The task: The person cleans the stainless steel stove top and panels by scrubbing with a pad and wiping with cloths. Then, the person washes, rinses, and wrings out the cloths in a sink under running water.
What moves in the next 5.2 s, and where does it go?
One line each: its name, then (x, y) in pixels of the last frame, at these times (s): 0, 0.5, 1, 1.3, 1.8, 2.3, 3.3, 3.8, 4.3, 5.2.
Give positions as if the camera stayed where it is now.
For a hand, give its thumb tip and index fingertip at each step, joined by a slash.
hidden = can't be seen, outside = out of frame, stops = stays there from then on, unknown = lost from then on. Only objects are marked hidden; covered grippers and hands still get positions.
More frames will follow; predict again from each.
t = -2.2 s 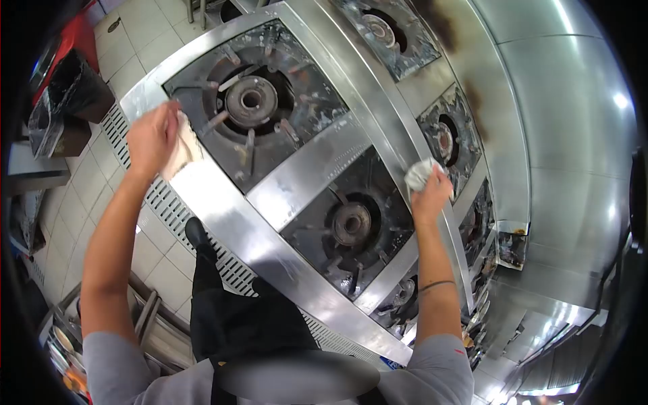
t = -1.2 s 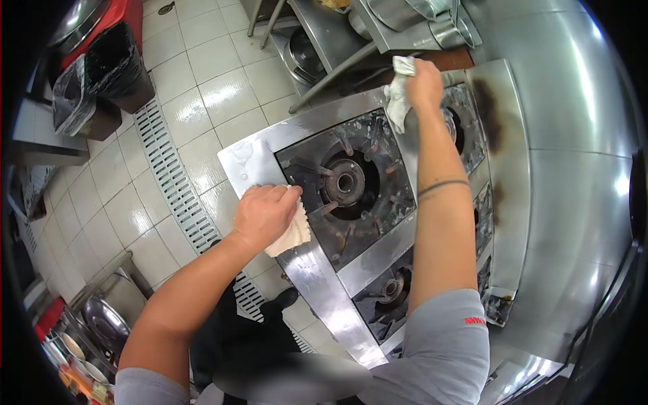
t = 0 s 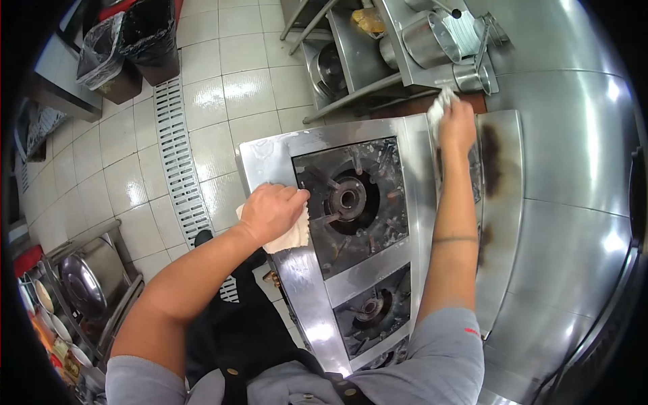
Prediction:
white cloth: (441, 106) (415, 104) (431, 187) (426, 147) (420, 128) (436, 287) (434, 320) (425, 367) (420, 384) (400, 389)
beige cloth: (290, 231) (293, 230) (291, 230) (294, 230) (299, 231) (303, 234) (292, 232) (324, 338) (325, 344) (322, 338)
left hand: (300, 204)/(301, 200) (300, 203)/(302, 197) (299, 203)/(301, 198) (298, 203)/(302, 197) (302, 203)/(306, 198) (305, 204)/(310, 201) (304, 219)/(302, 207) (335, 331)/(337, 327) (345, 339)/(343, 331) (342, 334)/(337, 323)
right hand: (448, 107)/(449, 98) (418, 112)/(430, 95) (428, 196)/(442, 181) (422, 159)/(440, 140) (424, 139)/(436, 128) (429, 294)/(446, 283) (428, 325)/(440, 318) (420, 369)/(429, 366) (416, 386)/(424, 384) (395, 395)/(393, 395)

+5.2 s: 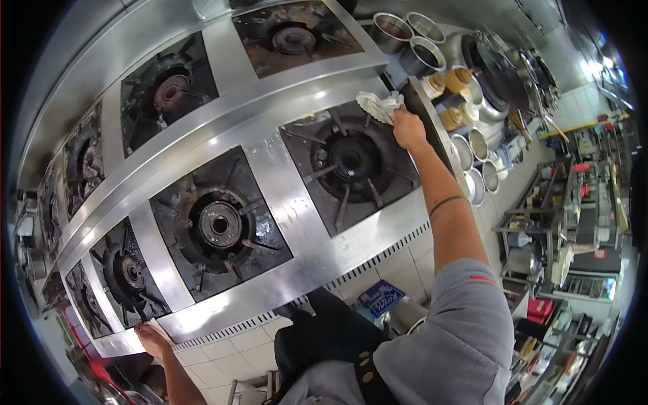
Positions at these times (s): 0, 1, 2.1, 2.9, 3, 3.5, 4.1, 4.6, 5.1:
white cloth: (380, 105) (326, 266) (252, 129) (294, 261) (289, 237) (294, 238) (260, 195) (243, 288) (308, 267)
beige cloth: (158, 332) (160, 329) (160, 330) (162, 329) (162, 329) (161, 330) (162, 330) (161, 331) (129, 344)
left hand: (141, 325)/(139, 323) (141, 325)/(136, 323) (141, 324)/(138, 322) (142, 324)/(141, 323) (142, 324)/(141, 323) (142, 324)/(141, 323) (142, 325)/(141, 323) (144, 324)/(142, 323) (113, 338)/(111, 337)
right hand: (395, 118)/(397, 119) (315, 285)/(316, 266) (253, 144)/(245, 135) (320, 261)/(308, 233) (304, 254)/(295, 230) (303, 255)/(291, 233) (266, 211)/(257, 187) (240, 305)/(243, 283) (288, 275)/(314, 259)

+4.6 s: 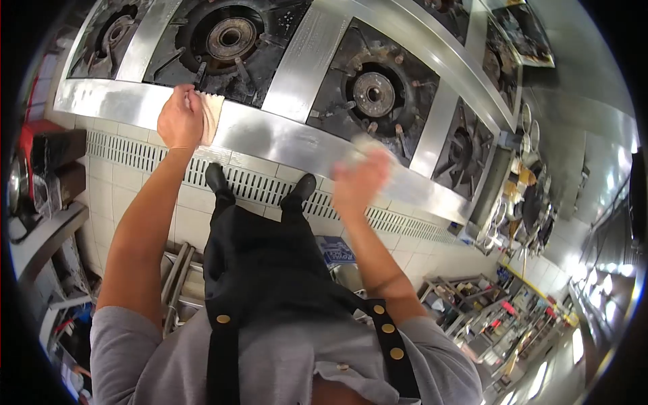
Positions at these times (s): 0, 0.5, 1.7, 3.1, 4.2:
white cloth: (369, 154) (410, 183) (313, 8) (361, 148) (109, 103)
beige cloth: (208, 116) (118, 106) (112, 100) (110, 99) (55, 174)
left hand: (193, 92)/(190, 89) (106, 84)/(104, 80) (103, 79)/(102, 76) (104, 80)/(102, 77) (50, 169)/(52, 169)
right hand: (342, 163)/(372, 150) (389, 175)/(414, 181) (296, 17)/(305, 18) (332, 153)/(363, 153) (93, 131)/(104, 107)

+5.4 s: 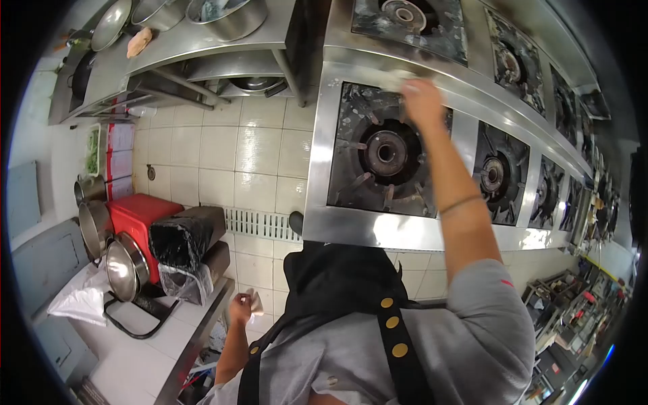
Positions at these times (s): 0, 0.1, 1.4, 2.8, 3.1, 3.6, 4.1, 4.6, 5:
white cloth: (398, 81) (353, 73) (291, 242) (58, 156) (49, 129) (54, 77) (64, 62) (73, 49) (79, 50)
beige cloth: (253, 304) (252, 306) (229, 287) (62, 162) (49, 134) (52, 88) (63, 73) (74, 60) (78, 61)
left hand: (247, 297)/(247, 296) (246, 297)/(245, 296) (234, 295)/(226, 286) (61, 161)/(57, 157) (47, 136)/(48, 132) (52, 86)/(55, 76) (80, 49)/(82, 47) (77, 42)/(81, 41) (84, 45)/(87, 45)
right hand: (406, 90)/(408, 83) (365, 82)/(363, 76) (298, 252)/(305, 242) (51, 136)/(54, 138) (92, 33)/(102, 24) (98, 31)/(99, 27) (67, 58)/(72, 55) (73, 48)/(79, 43) (75, 50)/(78, 48)

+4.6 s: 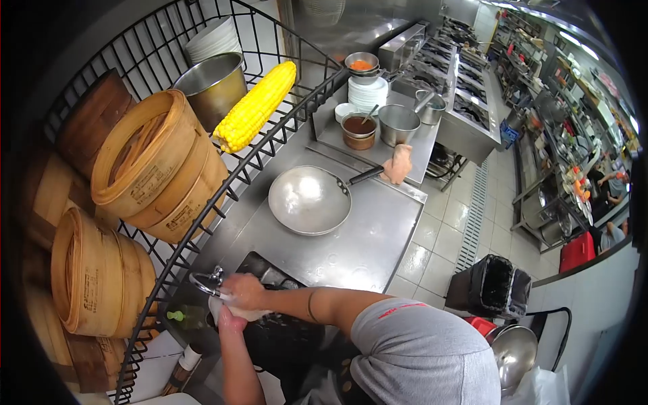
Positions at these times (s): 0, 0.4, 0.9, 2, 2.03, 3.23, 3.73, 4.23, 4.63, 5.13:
white cloth: (220, 305) (228, 302) (228, 299) (241, 291) (240, 291) (248, 301) (249, 298) (239, 302) (228, 298) (235, 300)
beige cloth: (248, 314) (250, 315) (278, 294) hidden hidden (267, 314) (263, 321) (256, 315) (251, 322) (258, 315)
left hand: (216, 290)/(229, 280) (224, 297)/(233, 292) (221, 305)/(231, 297) (225, 305)/(232, 297) (226, 303)/(233, 298) (231, 303)/(239, 295) (230, 292)/(239, 289) (225, 300)/(232, 290) (216, 307)/(223, 299) (207, 310)/(210, 304)
right hand: (223, 298)/(226, 286) (229, 302)/(234, 295) (228, 318)/(230, 315) (232, 310)/(232, 302) (234, 307)/(235, 299) (236, 300)/(242, 294) (256, 306)/(250, 296) (227, 307)/(228, 299) (237, 310)/(234, 305) (241, 312)/(236, 308)

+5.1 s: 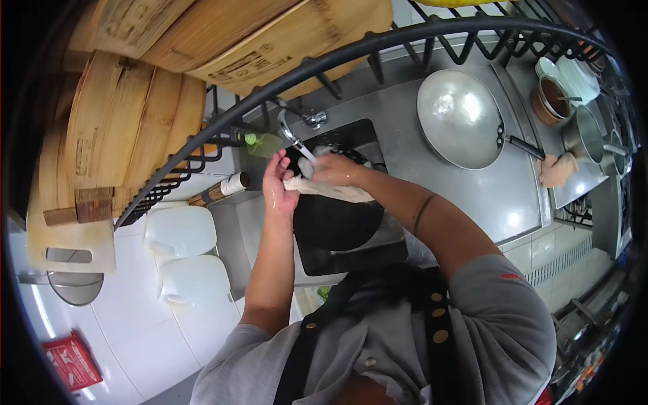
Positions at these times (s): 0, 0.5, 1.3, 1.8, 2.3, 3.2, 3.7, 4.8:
white cloth: (315, 162) (352, 193) stops
beige cloth: (326, 189) (305, 180) (314, 173) (341, 164) (327, 166) (301, 170) (302, 166) (292, 177)
left hand: (278, 155)/(286, 151) (308, 188)/(306, 179) (301, 167)/(307, 150) (289, 160)/(299, 156) (317, 164)/(334, 168) (307, 156)/(323, 156) (298, 150)/(316, 148) (290, 164)/(295, 164)
right hand: (313, 175)/(311, 167) (317, 187)/(321, 174) (313, 159)/(310, 155) (287, 176)/(292, 169) (281, 173)/(296, 172) (285, 187)/(309, 180) (290, 182)/(299, 171) (276, 189)/(285, 178)

